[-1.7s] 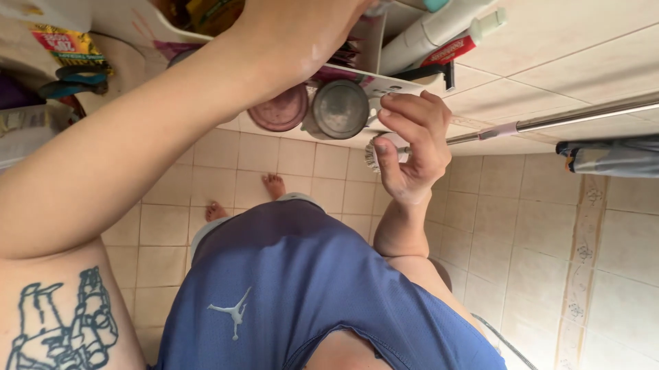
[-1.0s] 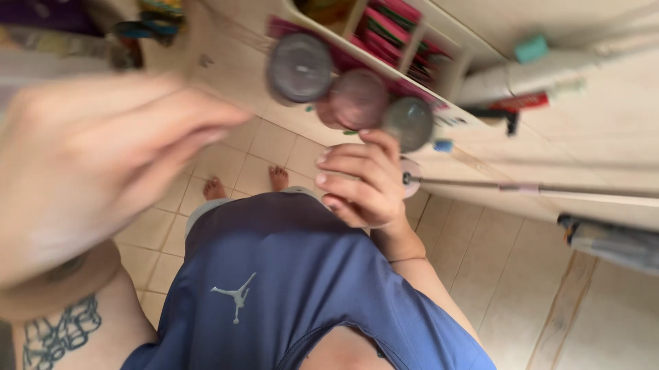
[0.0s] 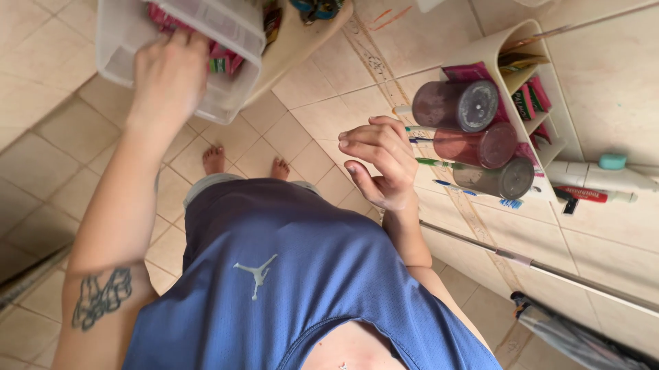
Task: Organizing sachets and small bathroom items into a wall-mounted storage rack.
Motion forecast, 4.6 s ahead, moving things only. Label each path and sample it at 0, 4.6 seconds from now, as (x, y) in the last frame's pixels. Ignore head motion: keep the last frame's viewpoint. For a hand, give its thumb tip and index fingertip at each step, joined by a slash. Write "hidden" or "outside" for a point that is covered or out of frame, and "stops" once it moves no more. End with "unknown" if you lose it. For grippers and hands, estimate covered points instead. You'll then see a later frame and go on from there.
left hand: (200, 54)/(196, 52) (221, 31)/(254, 17)
right hand: (343, 157)/(347, 146) (332, 135)/(333, 110)

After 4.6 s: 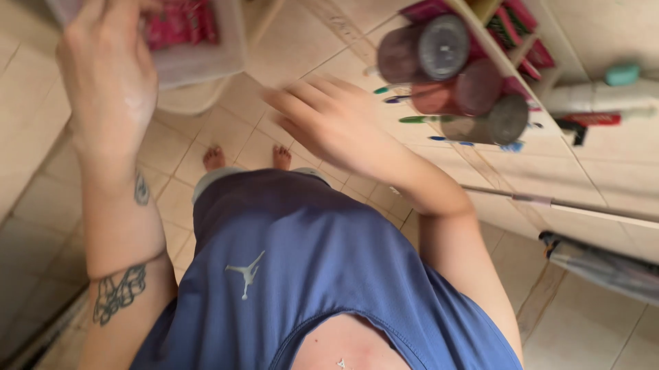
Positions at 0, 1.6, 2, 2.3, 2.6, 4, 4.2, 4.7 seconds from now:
pink sachet: hidden hidden (317, 62) (401, 96) (423, 116) (569, 73) (562, 69) hidden
left hand: (119, 39)/(150, 14) (147, 29)/(140, 19) (281, 65)/(288, 62) (373, 91)/(379, 87) (403, 108)/(396, 104) (204, 64)/(197, 41) (208, 69)/(202, 53) (154, 49)/(154, 42)
right hand: (281, 122)/(270, 95) (383, 53)/(386, 42) unknown

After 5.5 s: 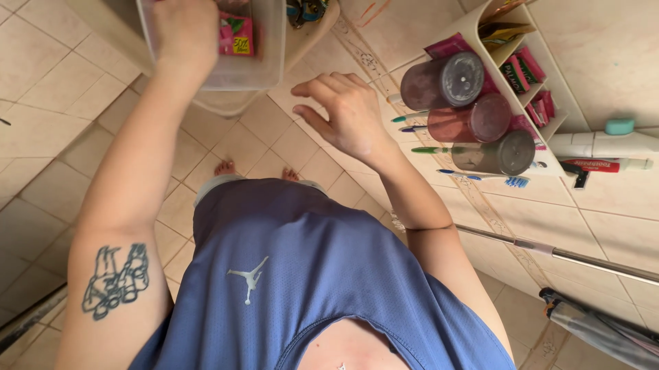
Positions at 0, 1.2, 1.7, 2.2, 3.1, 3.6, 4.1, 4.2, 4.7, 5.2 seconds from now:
pink sachet: (223, 37) hidden (580, 115) hidden hidden hidden hidden hidden hidden hidden
pink sachet: hidden (282, 40) (290, 44) (289, 45) (556, 89) (570, 105) (581, 117) (580, 117) hidden hidden
left hand: (195, 22)/(197, 24) (267, 38)/(270, 32) (270, 46)/(273, 40) (270, 42)/(270, 35) (309, 76)/(316, 40) (286, 64)/(290, 45) (272, 60)/(276, 42) (272, 59)/(275, 41) (203, 47)/(207, 37) (223, 31)/(230, 4)

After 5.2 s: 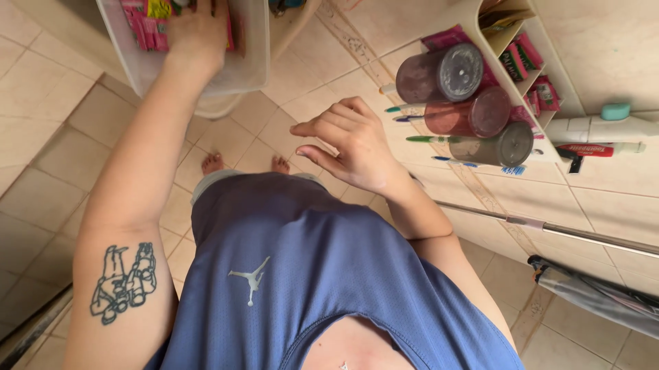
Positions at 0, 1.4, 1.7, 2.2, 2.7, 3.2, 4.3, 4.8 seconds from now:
pink sachet with yellow label: (160, 9) (597, 113) (576, 105) (546, 95) stops
left hand: (211, 38)/(216, 9) (341, 94)/(344, 64) (332, 87)/(333, 60) (180, 50)/(182, 41) (185, 36)/(184, 7) (182, 30)/(180, 26) (392, 126)/(402, 113) (375, 120)/(383, 106)
right hand: (298, 152)/(298, 131) (635, 130)/(643, 130) unknown

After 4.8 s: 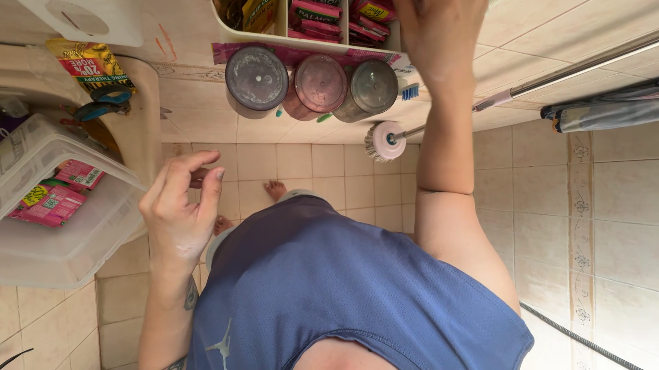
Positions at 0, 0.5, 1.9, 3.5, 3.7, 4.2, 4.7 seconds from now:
pink sachet: hidden hidden (96, 205) hidden hidden outside outside
left hand: (217, 169)/(210, 156) (212, 170)/(204, 157) (61, 225)/(46, 216) (154, 193)/(130, 173) (95, 214)/(81, 204) (32, 194)/(33, 190) (38, 212)/(27, 205)

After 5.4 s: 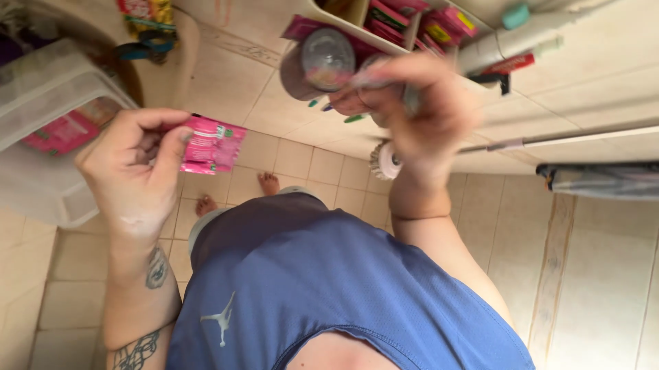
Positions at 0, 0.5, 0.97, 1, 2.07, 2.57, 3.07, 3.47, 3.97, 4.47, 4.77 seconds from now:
pink sachet: (211, 145) (229, 130) (270, 139) (283, 144) (435, 16) (408, 13) (387, 11) (375, 10) (375, 10) hidden hidden
pink sachet strip: (62, 134) (62, 134) (62, 134) (62, 134) (62, 134) (62, 134) (62, 134) (62, 134) (75, 108) (219, 141) (357, 103)
left hand: (184, 120)/(180, 114) (205, 111)/(193, 99) (249, 123)/(243, 116) (263, 126)/(259, 120) (380, 21)/(405, 13) (383, 1)/(377, 2) unknown

